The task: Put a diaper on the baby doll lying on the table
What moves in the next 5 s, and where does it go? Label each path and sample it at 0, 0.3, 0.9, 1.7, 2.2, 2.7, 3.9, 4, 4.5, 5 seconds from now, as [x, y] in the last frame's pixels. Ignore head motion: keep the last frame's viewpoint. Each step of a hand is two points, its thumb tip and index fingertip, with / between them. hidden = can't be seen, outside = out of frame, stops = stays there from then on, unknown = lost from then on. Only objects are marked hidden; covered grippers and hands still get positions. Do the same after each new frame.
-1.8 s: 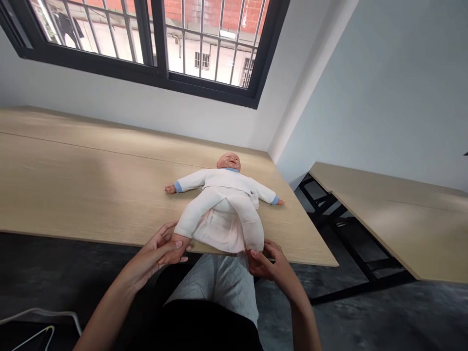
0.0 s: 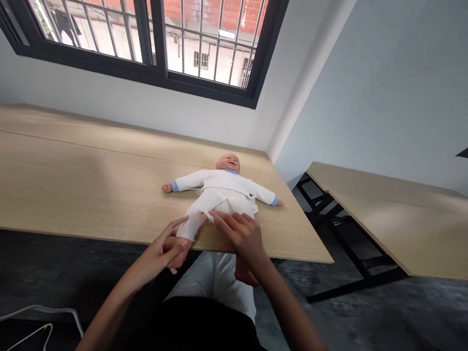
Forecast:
white disposable diaper: [222, 212] [216, 207] [223, 200] [223, 200] [224, 202] [223, 203] stops
left hand: [192, 241]/[188, 220] [191, 241]/[188, 225] [187, 242]/[184, 222] [242, 220]/[246, 205] [243, 212]/[246, 201] [242, 212]/[245, 201] [242, 212]/[245, 199] [242, 213]/[245, 199] [239, 212]/[241, 184] [229, 201]/[232, 192]
right hand: [218, 225]/[207, 216] [210, 209]/[198, 209] [218, 175]/[224, 182] [229, 171]/[233, 176] [251, 216]/[252, 212] [250, 200]/[247, 202] [263, 198]/[264, 205] [263, 193]/[265, 201] [232, 192]/[233, 196] [228, 202]/[225, 194]

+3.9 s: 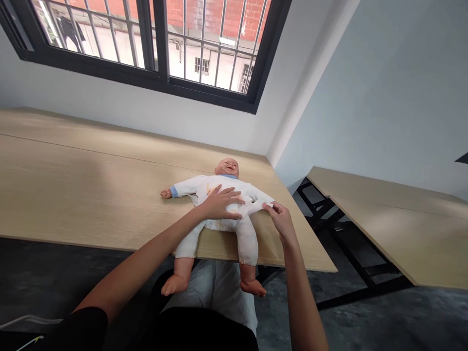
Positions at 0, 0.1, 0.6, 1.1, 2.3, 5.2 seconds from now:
left hand: [242, 219]/[245, 205] [242, 220]/[245, 205] [239, 218]/[241, 190] [229, 208]/[232, 198] [197, 205]/[198, 201] [213, 198]/[217, 198]
right hand: [263, 204]/[265, 211] [264, 200]/[266, 208] [232, 198]/[233, 202] [228, 208]/[224, 200] [230, 211]/[227, 199] [233, 212]/[229, 199]

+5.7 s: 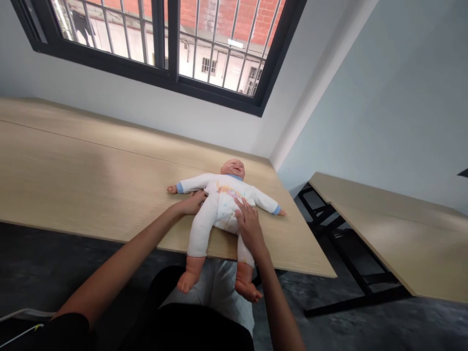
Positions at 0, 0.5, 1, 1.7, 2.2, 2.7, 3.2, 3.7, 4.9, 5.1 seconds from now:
left hand: [207, 210]/[212, 206] [205, 208]/[208, 206] [196, 194]/[197, 196] [202, 199]/[191, 203] [205, 198]/[206, 201] [199, 185]/[195, 189] [204, 192]/[202, 190] [198, 197]/[205, 198] [188, 188]/[195, 190] [190, 186]/[196, 189]
right hand: [237, 211]/[234, 199] [238, 212]/[234, 199] [238, 212]/[234, 200] [238, 212]/[234, 199] [238, 212]/[234, 199] [238, 212]/[234, 200] [238, 212]/[234, 200] [238, 212]/[234, 200] [211, 179]/[207, 179] [208, 183]/[206, 183]

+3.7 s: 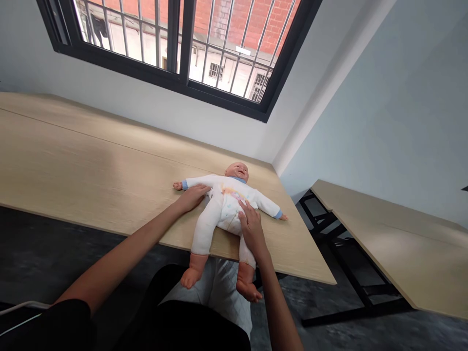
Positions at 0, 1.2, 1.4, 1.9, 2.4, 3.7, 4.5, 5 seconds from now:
left hand: [203, 197]/[209, 198] [194, 187]/[200, 189] [195, 186]/[201, 189] [202, 187]/[206, 191] [220, 196]/[223, 200] [226, 201]/[227, 202] stops
right hand: [241, 213]/[238, 202] [216, 180]/[212, 180] [213, 184]/[211, 183] [212, 190]/[212, 181] [212, 202]/[218, 186] [232, 200]/[227, 184] [230, 198]/[232, 188] [229, 198]/[230, 187]

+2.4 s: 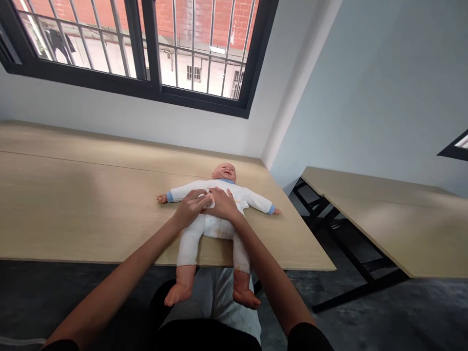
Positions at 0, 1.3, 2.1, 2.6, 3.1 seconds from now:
left hand: [207, 202]/[212, 206] [215, 206]/[217, 206] [215, 203]/[216, 203] [216, 204]/[216, 204] [215, 207]/[219, 204]
right hand: [201, 209]/[206, 191] [221, 203]/[213, 188] [217, 202]/[219, 192] stops

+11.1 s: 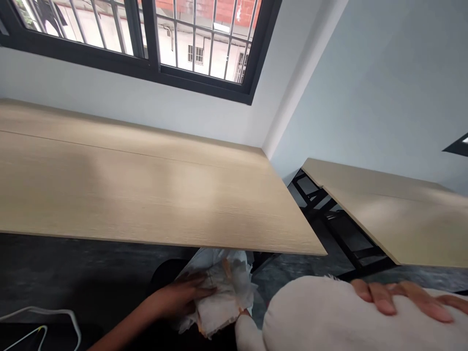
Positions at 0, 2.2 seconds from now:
white disposable diaper: [219, 292] [217, 304]

